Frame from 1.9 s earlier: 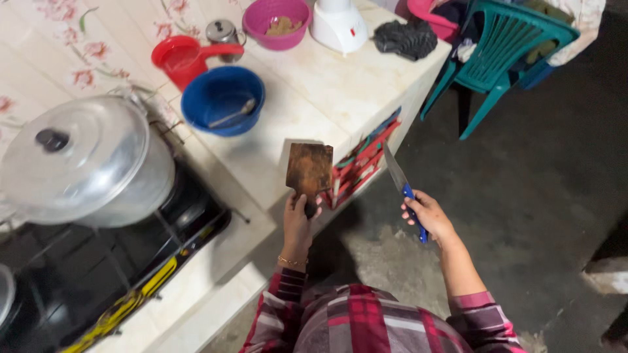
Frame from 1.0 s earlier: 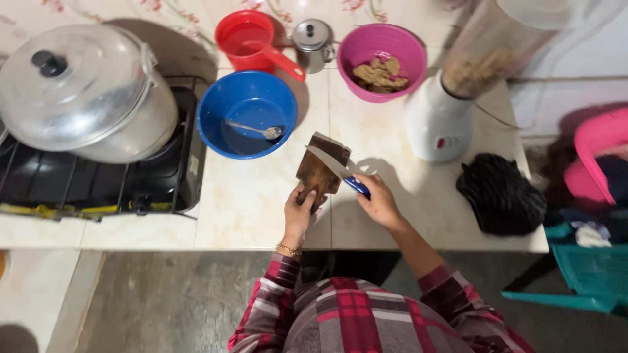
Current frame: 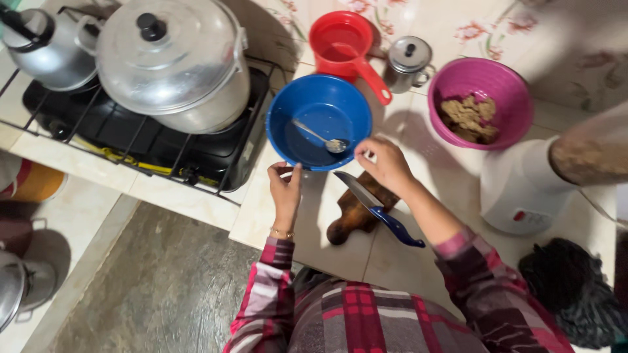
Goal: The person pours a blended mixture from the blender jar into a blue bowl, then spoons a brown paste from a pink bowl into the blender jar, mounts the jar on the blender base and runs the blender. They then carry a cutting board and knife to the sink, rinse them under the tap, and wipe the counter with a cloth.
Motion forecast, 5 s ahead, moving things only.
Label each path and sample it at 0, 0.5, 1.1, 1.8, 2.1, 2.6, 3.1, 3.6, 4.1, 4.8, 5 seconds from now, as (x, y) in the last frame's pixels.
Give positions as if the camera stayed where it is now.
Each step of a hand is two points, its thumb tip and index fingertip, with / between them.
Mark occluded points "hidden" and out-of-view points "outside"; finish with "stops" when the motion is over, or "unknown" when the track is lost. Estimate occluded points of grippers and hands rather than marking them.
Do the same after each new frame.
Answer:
blue plastic bowl: (319, 123) (308, 115) (309, 114) (338, 128) (358, 130) (379, 133) (395, 148) (416, 151) stops
metal spoon: (320, 136) (291, 120) (319, 132) (449, 110) (485, 136) stops
clear blender jar: (594, 152) (594, 152) (594, 152) (594, 152) (594, 152) (594, 152) (594, 152) (594, 152) outside outside (457, 133)
white blender lid: outside outside outside outside outside outside outside outside outside outside (513, 69)
left hand: (298, 166)/(286, 165) (297, 160)/(289, 163) (298, 158)/(292, 159) (302, 160)/(303, 159) (323, 158)/(325, 157) (346, 162)/(348, 160) (355, 170)/(355, 171) (542, 168)/(550, 121) outside (604, 168)/outside (447, 177)/(416, 80)
right hand: (358, 158)/(359, 154) (298, 121)/(295, 114) (302, 120)/(300, 111) (466, 118)/(478, 114) (488, 141)/(492, 138) (406, 219)/(418, 201) (493, 218)/(510, 210) outside outside outside (598, 74)/(559, 59)

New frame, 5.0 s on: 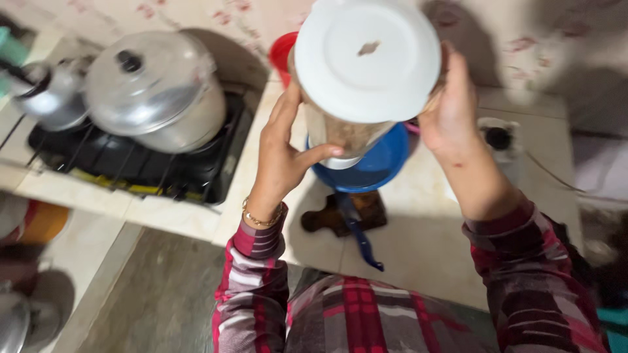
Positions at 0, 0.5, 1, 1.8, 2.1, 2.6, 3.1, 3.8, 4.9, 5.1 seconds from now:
metal spoon: (422, 129) (422, 129) (422, 129) (422, 129) (422, 129) (422, 129) (422, 129) (422, 129) (425, 124) (426, 108)
clear blender jar: (351, 116) (279, 170) (284, 172) (266, 173) (263, 161) (265, 155) (271, 153) (263, 162) (265, 177) (265, 179)
white blender lid: (367, 57) (256, 137) (262, 143) (227, 140) (230, 117) (408, 122) (419, 197) (400, 183) stops
left hand: (343, 151)/(296, 74) (262, 189)/(227, 149) (263, 188)/(231, 146) (269, 184)/(222, 134) (267, 186)/(212, 132) (274, 184)/(218, 136) (292, 178)/(228, 147) (239, 189)/(216, 166) (245, 148)/(249, 161) (240, 152)/(249, 159)
right hand: (451, 56)/(423, 48) (314, 124)/(307, 131) (318, 135)/(307, 141) (267, 172)/(251, 136) (284, 118)/(259, 107) (457, 119)/(435, 111) (450, 205)/(438, 201) (308, 146)/(304, 121) (445, 129)/(444, 123) (452, 117)/(449, 112)

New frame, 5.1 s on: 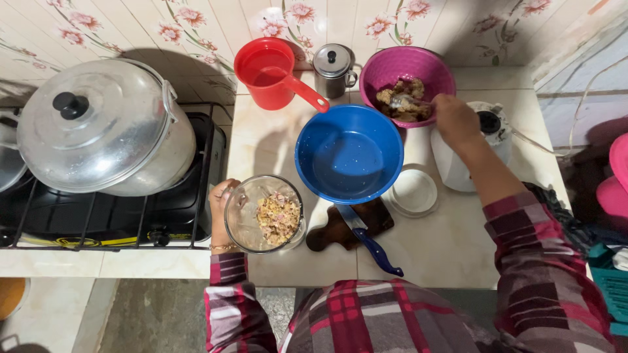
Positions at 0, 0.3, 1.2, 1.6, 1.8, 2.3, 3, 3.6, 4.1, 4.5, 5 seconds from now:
metal spoon: (412, 103) (422, 114) (392, 134) (364, 151) (365, 151) (376, 144) (357, 154) (310, 154) (287, 155) stops
clear blender jar: (265, 214) (281, 211) (279, 161) (286, 145) (291, 136) (297, 126) (290, 126) (282, 151) stops
left hand: (230, 188)/(240, 193) (241, 192)/(242, 197) (323, 141)/(293, 135) (339, 151)/(323, 140) (346, 152)/(340, 145) (354, 143)/(352, 141) (344, 146)/(340, 142) (320, 136)/(304, 121) (322, 137)/(307, 124) (325, 139)/(310, 126) (323, 141)/(302, 131)
right hand: (441, 110)/(437, 105) (448, 116)/(445, 114) (425, 142)/(422, 136) (388, 158)/(382, 152) (380, 156)/(376, 150) (390, 147)/(391, 146) (367, 159)/(366, 156) (347, 145)/(341, 138) (314, 154)/(304, 146) (311, 156)/(306, 152) (318, 158)/(316, 156)

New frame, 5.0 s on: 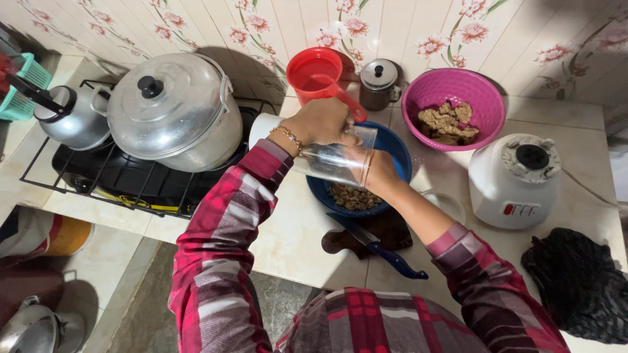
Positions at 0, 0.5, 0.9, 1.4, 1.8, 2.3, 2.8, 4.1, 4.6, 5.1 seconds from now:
metal spoon: (324, 155) (321, 154) (323, 156) (322, 158) (322, 157) (333, 158) (334, 160) (381, 151) (388, 161) (396, 157)
left hand: (356, 143)/(338, 131) (360, 146)/(341, 137) (363, 147)/(350, 135) (358, 147)/(345, 136) (357, 147)/(345, 132) (360, 156)/(351, 138) (362, 157)/(356, 138) (355, 152)/(346, 138) (353, 149)/(338, 137) (344, 146)/(328, 135)
right hand: (352, 161)/(350, 158) (354, 162)/(342, 153) (357, 157)/(351, 155) (357, 159)/(351, 147) (358, 154)/(352, 149) (371, 164)/(353, 154) (353, 157)/(351, 154) (412, 162)/(403, 154) (413, 166)/(406, 160) (434, 164)/(425, 157)

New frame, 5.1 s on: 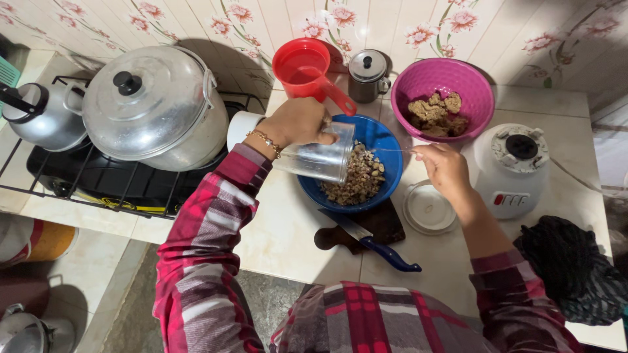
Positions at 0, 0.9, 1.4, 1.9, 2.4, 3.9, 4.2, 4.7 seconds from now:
metal spoon: (387, 150) (378, 144) (315, 154) (371, 158) (332, 148) (388, 161) (389, 166) (324, 168)
clear blender jar: (294, 145) (293, 149) (306, 154) (297, 148) (296, 150) (283, 165) (289, 168) (297, 167)
left hand: (333, 140)/(316, 130) (317, 139)/(295, 133) (346, 149)/(339, 133) (338, 144)/(323, 132) (336, 147)/(325, 135) (244, 137)/(235, 147) (254, 140)/(240, 147) (274, 137)/(261, 143)
right hand: (424, 156)/(415, 149) (412, 154)/(406, 147) (336, 153)/(334, 149) (410, 164)/(392, 151) (361, 148)/(351, 144) (422, 175)/(417, 170) (421, 175)/(416, 170) (355, 181)/(344, 167)

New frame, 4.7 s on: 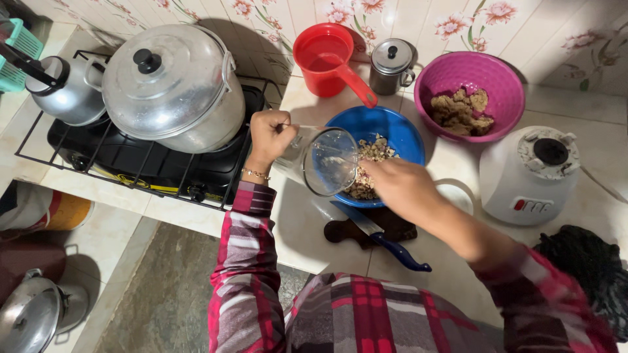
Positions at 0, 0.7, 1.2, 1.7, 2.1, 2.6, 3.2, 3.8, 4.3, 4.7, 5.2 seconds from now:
metal spoon: (345, 162) (330, 163) (322, 164) (375, 152) (387, 161) hidden hidden (344, 132) (362, 132) (400, 148) (408, 157)
clear blender jar: (316, 159) (315, 158) (313, 155) (289, 135) (299, 120) (324, 120) (328, 123) (314, 116) (316, 119) (307, 124) (303, 140)
left hand: (294, 126)/(280, 131) (315, 138)/(302, 143) (324, 142)/(312, 145) (329, 117)/(315, 120) (360, 129)/(351, 125) (377, 143)/(370, 137) (375, 142)/(368, 135) (369, 130)/(357, 119) (366, 120)/(350, 117) (353, 111)/(336, 111) (329, 118)/(317, 122)
right hand: (376, 178)/(366, 162) (315, 158)/(317, 157) (321, 156)/(322, 159) (405, 177)/(392, 173) (417, 178)/(407, 165) (345, 144)/(347, 128) (349, 136)/(347, 128) (368, 139)/(362, 128) (394, 141)/(385, 133) (433, 158)/(422, 150) (450, 178)/(439, 164)

